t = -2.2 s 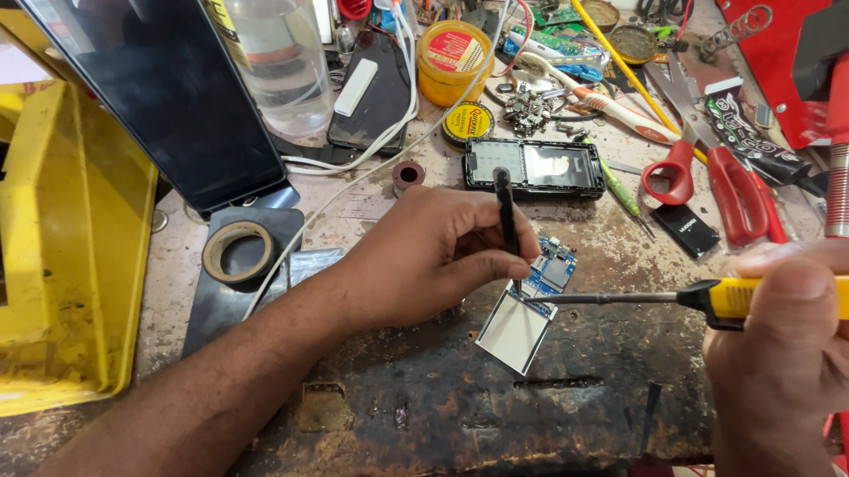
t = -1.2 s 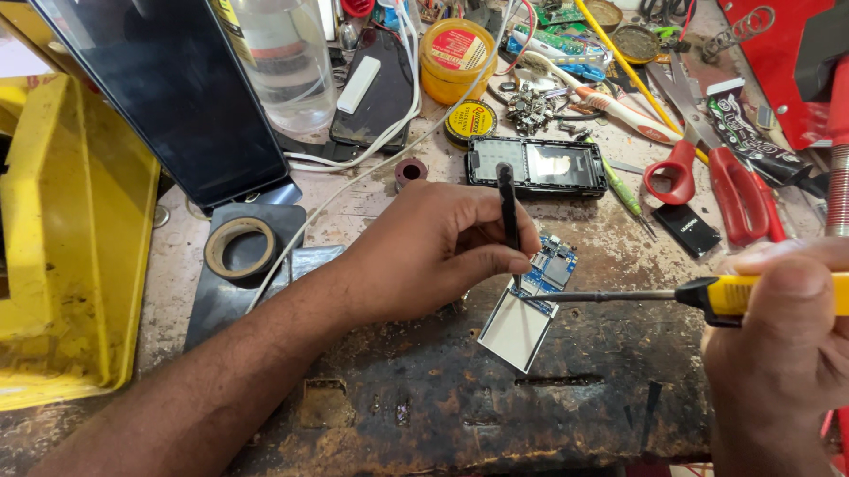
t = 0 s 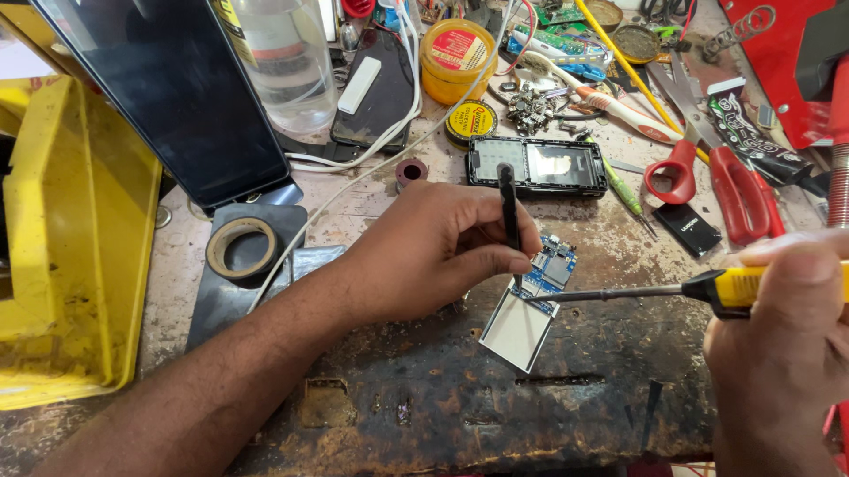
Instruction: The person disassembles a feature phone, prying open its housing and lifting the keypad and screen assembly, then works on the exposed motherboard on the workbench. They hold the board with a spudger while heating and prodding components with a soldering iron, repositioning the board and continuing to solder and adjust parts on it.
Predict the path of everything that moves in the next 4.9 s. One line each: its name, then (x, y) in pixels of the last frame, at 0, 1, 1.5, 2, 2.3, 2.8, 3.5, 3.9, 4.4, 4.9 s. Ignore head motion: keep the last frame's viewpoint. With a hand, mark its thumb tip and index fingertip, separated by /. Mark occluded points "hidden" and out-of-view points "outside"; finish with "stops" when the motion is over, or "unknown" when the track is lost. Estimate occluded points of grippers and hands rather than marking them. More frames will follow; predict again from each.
black tweezers: (511, 223) (424, 107) (434, 125) (459, 126) (472, 126) (489, 127) (472, 80) (516, 67) (462, 120) (468, 130)
yellow-handled soldering iron: (727, 288) (827, 252) (810, 265) (825, 267) (828, 269) (821, 268) (814, 268) (812, 267) (807, 269) (805, 265)
black feature phone housing: (536, 167) (536, 167) (536, 167) (536, 167) (538, 168) (534, 179) stops
left hand: (521, 267)/(527, 251) (475, 149)/(475, 121) (452, 141)/(447, 125) (492, 109)/(468, 74) (498, 117)/(462, 60) (464, 164)/(442, 134) (493, 94)/(456, 104) (514, 104)/(522, 99) (483, 147)/(483, 129) (482, 151)/(481, 139)
right hand: (777, 271)/(763, 266) outside outside/(825, 276) outside/(831, 277) outside/(844, 279) outside/(845, 270) outside/(839, 270) outside/(837, 271) outside/(836, 276) outside/(836, 274)

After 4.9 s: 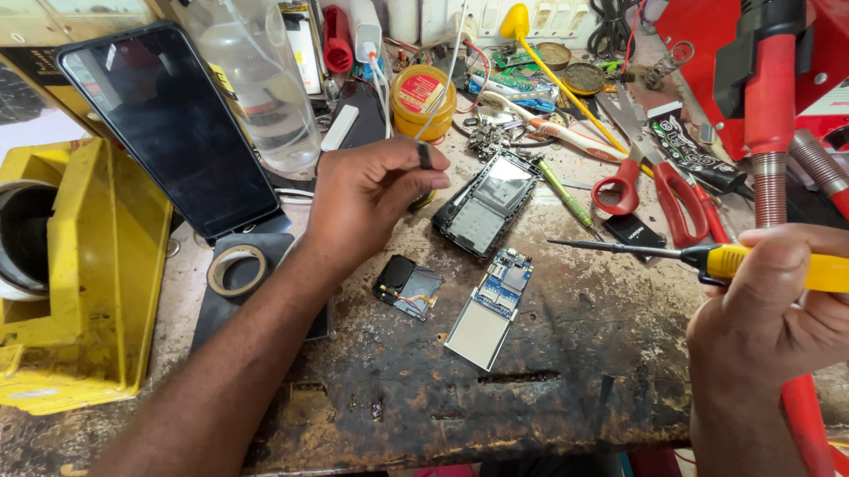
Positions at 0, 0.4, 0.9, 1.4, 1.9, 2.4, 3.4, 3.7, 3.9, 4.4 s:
black tweezers: (426, 162) (428, 166) (414, 154) (416, 157) (405, 146) (466, 201) (426, 259) stops
yellow-handled soldering iron: (720, 261) (720, 262) (719, 261) (719, 262) (717, 263) (733, 269) (665, 271) (661, 270) (658, 269) (652, 270)
left hand: (439, 178)/(437, 168) (440, 181)/(437, 169) (432, 167)/(428, 157) (433, 168)/(430, 156) (428, 158)/(419, 150) (476, 209)/(482, 199) (437, 244)/(414, 243) (439, 244)/(409, 243) (439, 244)/(406, 242) (437, 245)/(400, 243)
right hand: (785, 254)/(752, 268) (779, 253)/(751, 262) (779, 255)/(747, 266) (777, 255)/(746, 269) (783, 254)/(748, 270) (826, 257)/(753, 273) (720, 248)/(691, 270) (713, 249)/(685, 268) (707, 247)/(681, 265) (700, 251)/(678, 267)

